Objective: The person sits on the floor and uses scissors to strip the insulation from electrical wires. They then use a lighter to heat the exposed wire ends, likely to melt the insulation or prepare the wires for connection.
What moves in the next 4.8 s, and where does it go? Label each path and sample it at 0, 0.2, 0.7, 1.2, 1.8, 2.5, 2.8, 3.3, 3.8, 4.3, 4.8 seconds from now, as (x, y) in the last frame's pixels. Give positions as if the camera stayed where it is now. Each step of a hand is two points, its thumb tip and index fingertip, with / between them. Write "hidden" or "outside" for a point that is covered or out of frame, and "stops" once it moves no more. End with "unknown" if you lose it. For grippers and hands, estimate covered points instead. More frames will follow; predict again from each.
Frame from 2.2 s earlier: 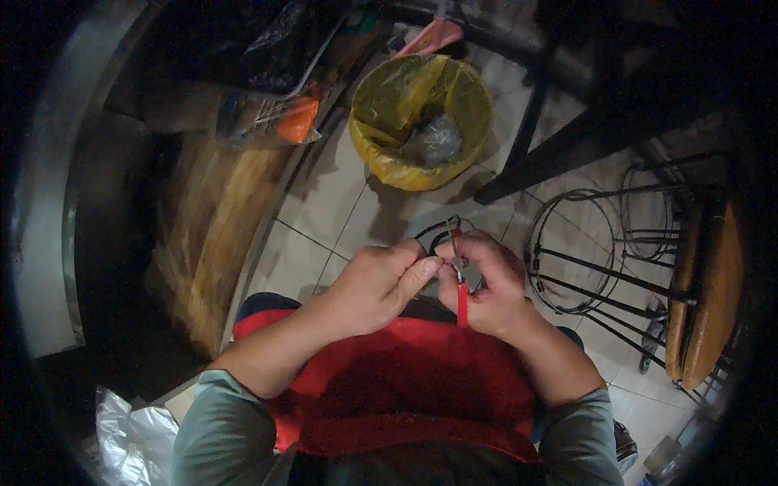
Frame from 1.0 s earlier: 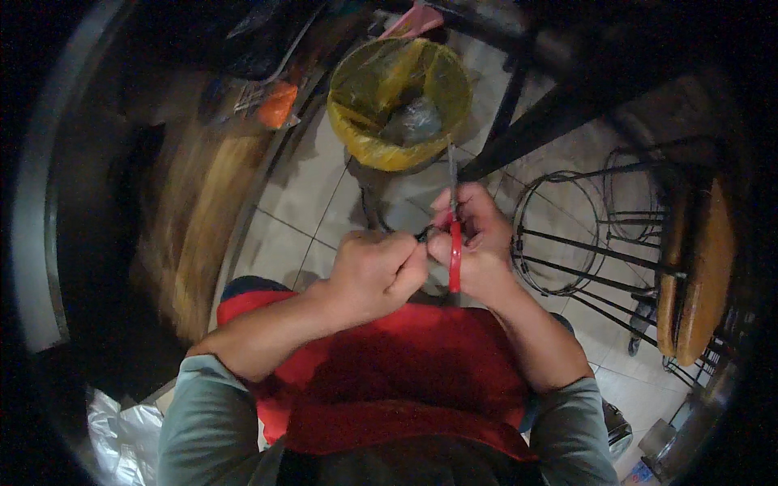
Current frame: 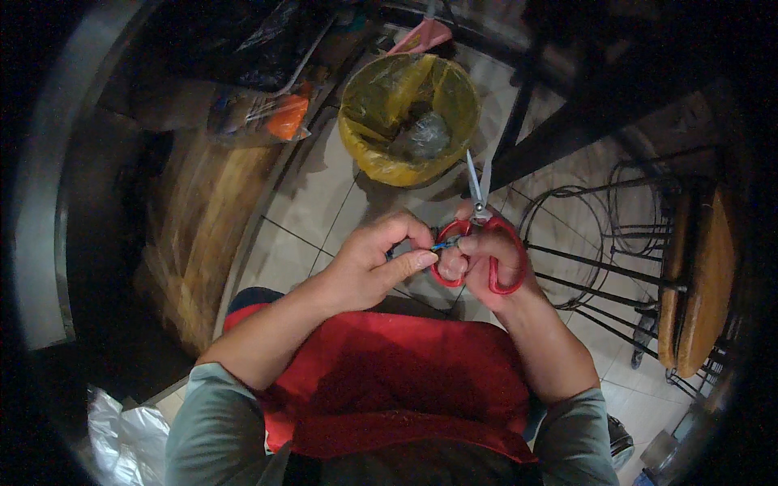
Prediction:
red-handled scissors: (481, 221) (483, 219) (481, 223) (475, 236) (469, 288) (482, 222) (495, 212) (479, 230) (486, 222) (488, 212) (448, 260)
black power cord with plug: (435, 248) (431, 231) (432, 233) (427, 239) (405, 258) (420, 238) (443, 225) (438, 248) (435, 244) (437, 235) (419, 204)
left hand: (427, 260)/(424, 247) (420, 248)/(419, 241) (424, 245)/(420, 235) (418, 248)/(422, 245) (387, 222)/(382, 219) (404, 174)/(411, 162) (432, 236)/(437, 221) (432, 236)/(425, 256) (419, 237)/(417, 250) (423, 233)/(422, 245) (407, 207)/(411, 216)
right hand: (467, 243)/(459, 218) (466, 232)/(462, 211) (452, 245)/(456, 212) (441, 251)/(451, 223) (450, 289)/(452, 257) (477, 234)/(462, 204) (481, 223)/(474, 199) (450, 249)/(454, 227) (464, 252)/(466, 223) (462, 233)/(467, 210) (421, 280)/(434, 259)

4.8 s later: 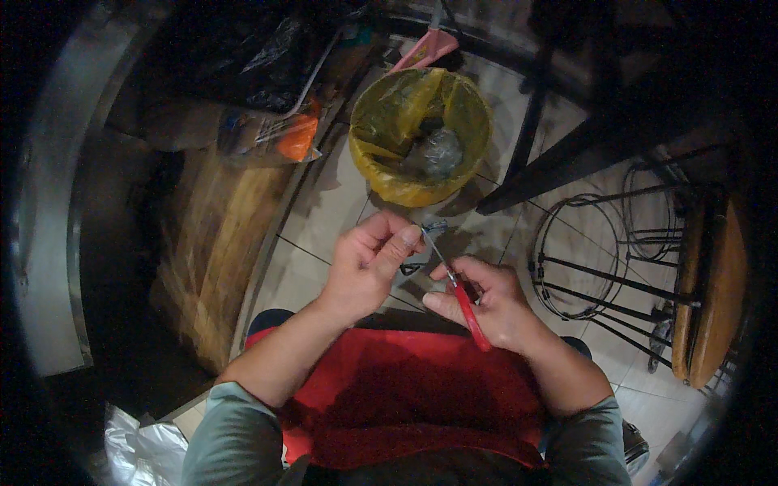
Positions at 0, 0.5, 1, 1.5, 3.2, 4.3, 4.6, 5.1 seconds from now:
red-handled scissors: (456, 284) (464, 281) (462, 281) (456, 230) (496, 194) (424, 260) (420, 271) (455, 288)
black power cord with plug: (425, 231) (430, 237) (434, 237) (407, 214) (424, 217) (376, 249) (344, 233) (411, 261)
left hand: (413, 235)/(418, 242) (420, 239)/(421, 246) (423, 245)/(419, 252) (415, 194)/(414, 205) (419, 227)/(417, 208) (308, 166)/(329, 181) (262, 166)/(288, 171) (399, 209)/(413, 209)
right hand: (429, 305)/(442, 283) (448, 297)/(442, 288) (436, 302)/(445, 290) (430, 249)/(443, 245) (468, 205)/(471, 181) (404, 284)/(407, 256) (406, 290)/(413, 266) (432, 290)/(446, 263)

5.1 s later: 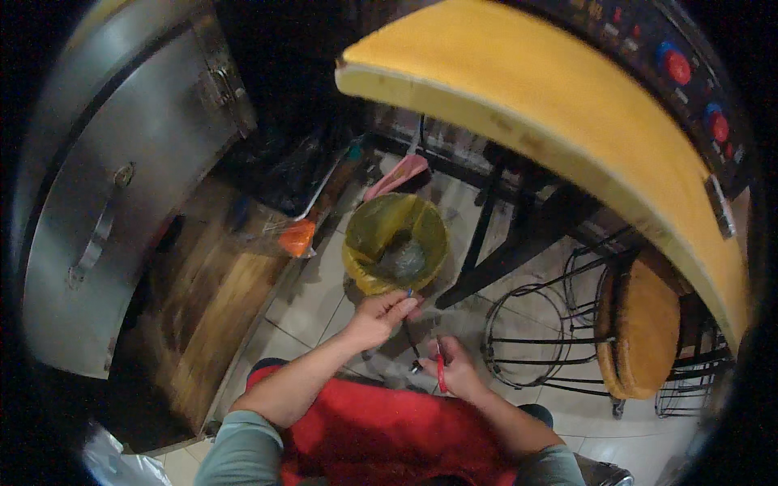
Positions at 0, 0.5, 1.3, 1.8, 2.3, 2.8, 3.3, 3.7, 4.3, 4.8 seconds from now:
red-handled scissors: (440, 361) (456, 383) (497, 344) (496, 263) (520, 261) (497, 295) (486, 288) (456, 277) (448, 272) (456, 270)
black power cord with plug: (410, 338) (447, 331) hidden hidden hidden (495, 329) stops
black appliance cable: (422, 131) (424, 154) (428, 243) (475, 232) (495, 228) (485, 227) (499, 238) (471, 232) (447, 222) (459, 234)
left hand: (408, 296)/(414, 298) (408, 135)/(409, 127) (444, 130)/(458, 175) (489, 221)/(483, 200) (491, 230)/(499, 213) (468, 240)/(492, 220) (467, 255)/(471, 248) (446, 244)/(442, 238) (449, 229)/(426, 227) (451, 241)/(456, 234)
right hand: (422, 363)/(431, 342) (442, 384)/(452, 369) (444, 336)/(481, 289) (469, 258)/(487, 241) (491, 258)/(506, 237) (466, 284)/(515, 248) (467, 284)/(510, 262) (445, 272)/(474, 248) (423, 268)/(444, 261) (438, 256)/(463, 244)

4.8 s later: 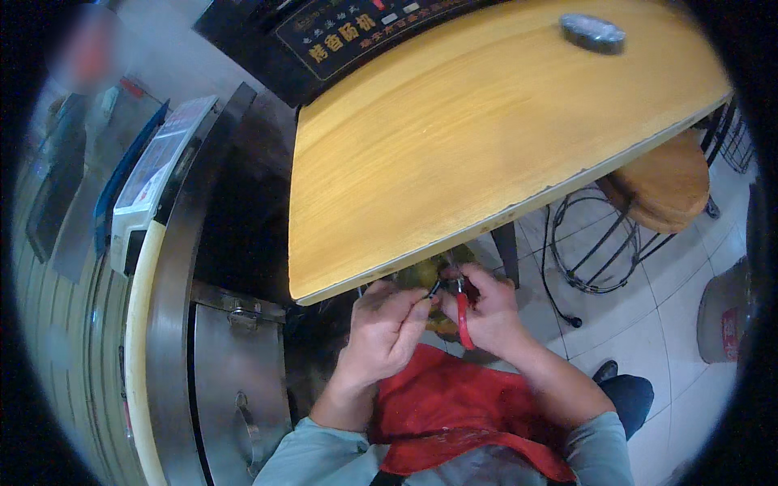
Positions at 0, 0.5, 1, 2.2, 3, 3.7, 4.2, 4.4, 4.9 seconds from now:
red-handled scissors: (461, 295) (454, 307) (452, 298) (453, 302) (454, 303) (481, 292) (486, 293) (489, 295) (482, 302)
black appliance cable: (433, 289) (435, 286) (422, 275) (438, 278) (439, 279) (441, 297) (442, 304) (442, 308) (436, 320)
left hand: (425, 306)/(427, 297) (423, 308)/(423, 300) (419, 295)/(418, 293) (434, 294)/(433, 287) (425, 295)/(429, 284) (435, 305)/(432, 295) (437, 314)/(430, 302) (435, 315)/(429, 306) (433, 325)/(427, 315)
right hand: (442, 299)/(451, 275) (454, 312)/(452, 281) (441, 309)/(442, 282) (451, 312)/(450, 274) (449, 312)/(450, 274) (451, 304)/(456, 275) (455, 308)/(461, 281) (455, 311)/(461, 288) (446, 328)/(450, 299)

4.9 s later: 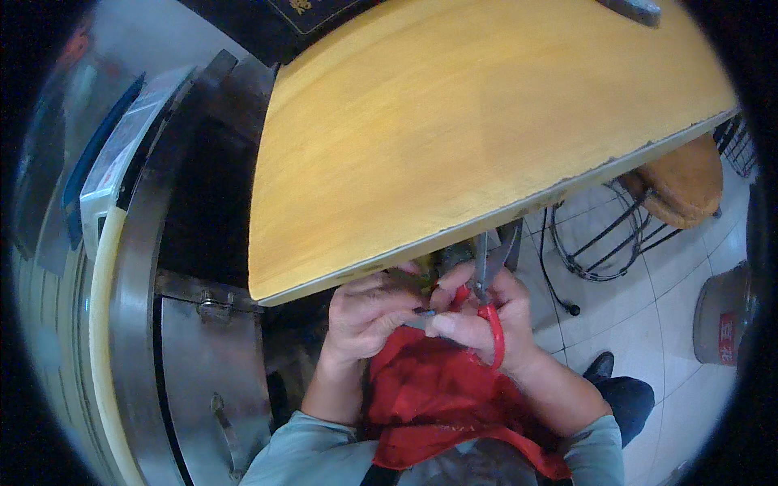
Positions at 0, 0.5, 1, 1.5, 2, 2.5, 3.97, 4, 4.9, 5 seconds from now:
red-handled scissors: (480, 295) (478, 287) (488, 286) (488, 288) (487, 287) (473, 306) (438, 277) (442, 278) (435, 292) (431, 293)
black appliance cable: (425, 313) (427, 322) (429, 314) (428, 318) (425, 310) (416, 308) (396, 296) (401, 297) (388, 323) (385, 324)
left hand: (422, 320)/(416, 306) (422, 330)/(419, 310) (420, 320)/(417, 302) (418, 327)/(416, 307) (425, 315)/(414, 289) (412, 313)/(414, 291) (372, 306)/(382, 302) (375, 304)/(385, 300) (397, 331)/(382, 325) (392, 331)/(380, 326)
right hand: (437, 325)/(443, 289) (438, 316)/(442, 278) (447, 316)/(452, 285) (448, 319)/(450, 284) (442, 308)/(450, 288) (427, 310)/(438, 289) (417, 296)/(406, 280) (420, 294)/(409, 278) (405, 323)/(396, 306) (402, 323)/(392, 308)

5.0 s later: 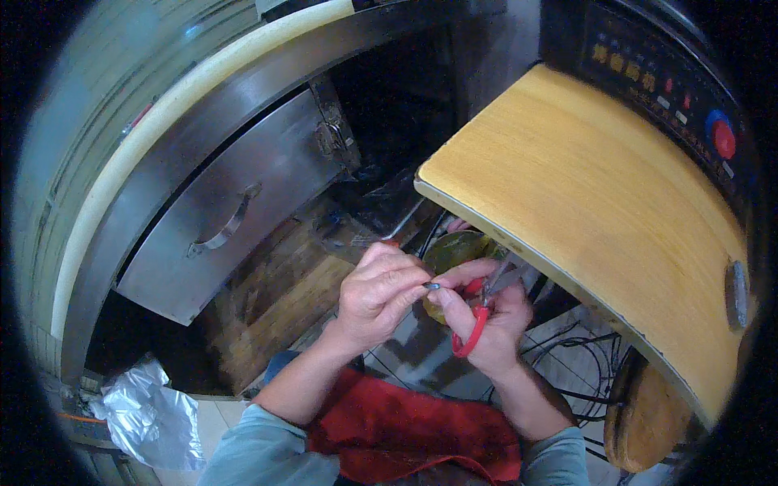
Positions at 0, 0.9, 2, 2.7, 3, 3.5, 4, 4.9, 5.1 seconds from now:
red-handled scissors: (484, 299) (459, 286) (475, 295) (479, 296) (483, 294) (473, 315) (463, 314) (455, 324) (469, 322)
black appliance cable: (432, 283) (430, 250) (436, 253) (432, 249) (435, 248) (430, 248) (436, 261) (427, 269) (423, 266)
left hand: (427, 292)/(426, 280) (411, 290)/(416, 274) (414, 298)/(424, 282) (414, 291)/(424, 280) (417, 290)/(426, 279) (418, 284)/(419, 270) (418, 300)/(420, 296) (430, 310)/(424, 306) (437, 311)/(429, 311)
right hand: (442, 295)/(451, 279) (423, 302)/(437, 275) (428, 304)/(447, 272) (438, 298)/(449, 282) (443, 298)/(455, 276) (440, 300)/(455, 280) (432, 303)/(447, 287) (444, 309)/(452, 297) (447, 309)/(458, 297)

